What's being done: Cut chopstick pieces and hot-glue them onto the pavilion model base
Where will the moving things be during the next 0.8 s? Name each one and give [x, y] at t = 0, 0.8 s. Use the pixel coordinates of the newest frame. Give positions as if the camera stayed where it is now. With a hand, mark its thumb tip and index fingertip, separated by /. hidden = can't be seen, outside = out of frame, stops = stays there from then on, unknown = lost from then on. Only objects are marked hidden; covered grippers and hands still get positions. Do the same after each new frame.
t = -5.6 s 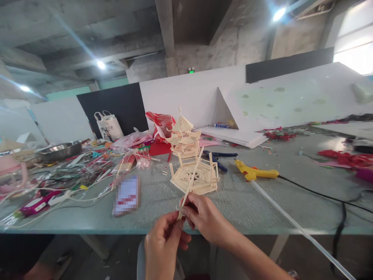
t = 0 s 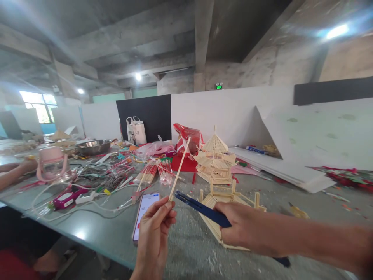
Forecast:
dark blue cutting pliers: [214, 215] [199, 201]
left hand: [173, 205]/[169, 199] [169, 193]/[163, 188]
right hand: [229, 236]/[223, 232] [209, 216]/[208, 214]

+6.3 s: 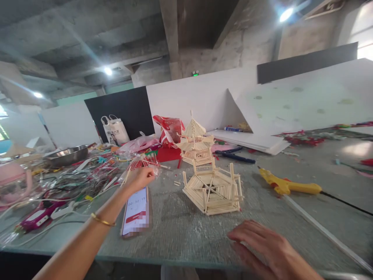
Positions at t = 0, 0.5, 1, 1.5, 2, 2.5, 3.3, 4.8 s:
long wooden chopstick: [146, 165] [158, 167] stops
left hand: [154, 179]/[150, 180] [178, 185]/[176, 184] [178, 182]/[173, 182] [174, 183]/[172, 186] [181, 197]/[181, 193] [178, 191]/[178, 189] [171, 176]/[169, 175] [221, 231]/[212, 233]

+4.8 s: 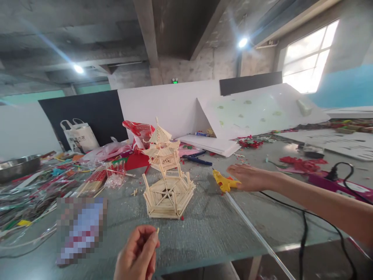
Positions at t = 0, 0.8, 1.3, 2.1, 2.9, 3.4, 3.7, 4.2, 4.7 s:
yellow hot glue gun: [226, 183] [225, 178] [231, 153] [228, 202] [226, 229] stops
short chopstick piece: [157, 232] [157, 237] [160, 230] [168, 225] [177, 224] [179, 226] [179, 226] stops
left hand: [156, 231]/[154, 234] [158, 243]/[155, 241] [161, 234]/[158, 234] [169, 229]/[168, 232] [179, 229]/[176, 229] [179, 233]/[177, 232] [178, 232]/[177, 231] [180, 232]/[178, 232] [180, 233]/[180, 234]
right hand: [229, 175]/[230, 178] [233, 182]/[229, 181] [235, 162]/[234, 168] [253, 231]/[235, 213] [247, 272]/[244, 234] [252, 274]/[243, 233] [246, 263]/[248, 235] [250, 266]/[245, 232] [243, 264]/[248, 237]

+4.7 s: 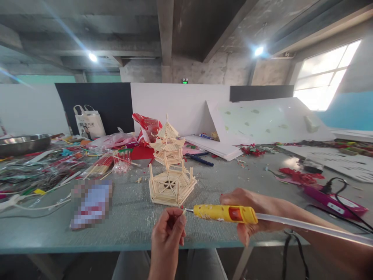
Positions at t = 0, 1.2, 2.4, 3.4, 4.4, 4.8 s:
yellow hot glue gun: [225, 213] [230, 179] stops
short chopstick piece: [184, 212] [168, 206] [175, 206] [179, 203] stops
left hand: [184, 215]/[182, 217] [169, 212]/[163, 212] [174, 212]/[175, 213] [174, 205]/[176, 209] [178, 204]/[178, 208] [179, 204]/[177, 208]
right hand: [238, 240]/[244, 222] [231, 176]/[231, 174] [188, 213]/[182, 212] [189, 216]/[187, 208] stops

